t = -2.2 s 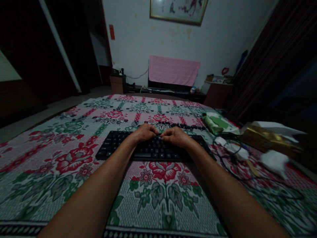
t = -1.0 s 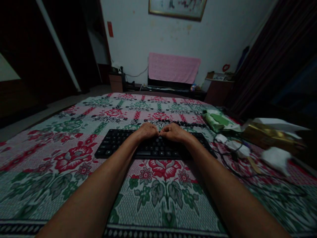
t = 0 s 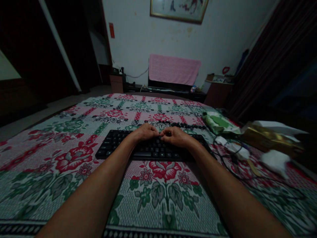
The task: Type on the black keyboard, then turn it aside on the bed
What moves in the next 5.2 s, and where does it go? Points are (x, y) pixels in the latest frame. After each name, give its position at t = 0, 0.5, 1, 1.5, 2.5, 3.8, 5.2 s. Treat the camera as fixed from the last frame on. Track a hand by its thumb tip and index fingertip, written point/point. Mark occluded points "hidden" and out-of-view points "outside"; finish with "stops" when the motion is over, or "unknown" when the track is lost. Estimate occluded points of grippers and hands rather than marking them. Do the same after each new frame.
left hand: (160, 135)/(158, 137) (159, 135)/(158, 137) (160, 135)/(158, 138) (160, 135)/(158, 137) (156, 127)/(156, 129) (159, 135)/(158, 136) (159, 135)/(157, 137)

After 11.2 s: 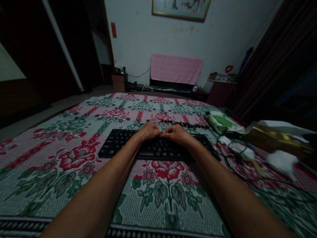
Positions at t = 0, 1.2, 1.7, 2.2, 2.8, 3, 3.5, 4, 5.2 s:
left hand: (160, 135)/(159, 135) (159, 136)/(160, 136) (160, 135)/(160, 136) (160, 134)/(160, 136) (157, 131)/(159, 131) (154, 130)/(157, 128) (158, 136)/(158, 135) (159, 134)/(158, 135) (160, 132)/(159, 136)
right hand: (162, 135)/(163, 137) (164, 138)/(162, 137) (164, 138)/(162, 137) (166, 136)/(162, 134) (166, 134)/(161, 131) (166, 134)/(162, 132) (166, 134)/(162, 132) (166, 134)/(162, 132) (166, 133)/(165, 136)

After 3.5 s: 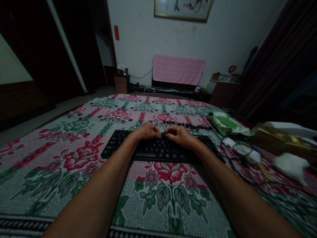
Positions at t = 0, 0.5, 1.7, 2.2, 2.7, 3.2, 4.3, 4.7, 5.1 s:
right hand: (169, 135)/(165, 133) (168, 135)/(165, 133) (168, 134)/(168, 137) (167, 136)/(168, 140) (168, 136)/(169, 141) (167, 136)/(169, 139) (168, 138)/(166, 138) (167, 139)/(166, 139) (175, 131)/(172, 132)

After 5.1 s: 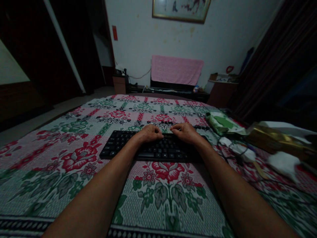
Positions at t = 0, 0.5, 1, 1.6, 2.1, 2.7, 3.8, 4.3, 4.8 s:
black keyboard: (160, 147) (158, 147) (154, 147) stops
left hand: (162, 137)/(161, 137) (161, 138)/(160, 135) (160, 135)/(161, 136) (156, 129)/(159, 129) (156, 129)/(159, 129) (164, 128)/(166, 126) (160, 128)/(160, 132) (155, 126)/(155, 128) (158, 131)/(158, 131)
right hand: (173, 131)/(170, 132) (178, 134)/(176, 135) (184, 125)/(181, 124) (176, 124)/(179, 126) (177, 125)/(179, 127) (171, 125)/(173, 131) (167, 132)/(164, 130) (166, 136)/(164, 134) (165, 138)/(164, 137)

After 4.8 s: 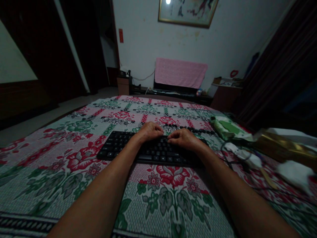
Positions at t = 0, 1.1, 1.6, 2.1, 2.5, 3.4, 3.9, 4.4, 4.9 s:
left hand: (162, 134)/(163, 133) (165, 139)/(164, 140) (166, 139)/(164, 139) (166, 138)/(164, 139) (167, 140)/(164, 139) (167, 138)/(168, 136) (163, 137)/(166, 135) (162, 136)/(164, 134) (166, 131)/(167, 129)
right hand: (170, 142)/(168, 141) (169, 141)/(168, 142) (169, 139)/(169, 141) (168, 140)/(169, 141) (169, 141)/(170, 142) (196, 137)/(194, 136) (194, 135)/(191, 134) (187, 132)/(183, 130) (178, 131)/(177, 127)

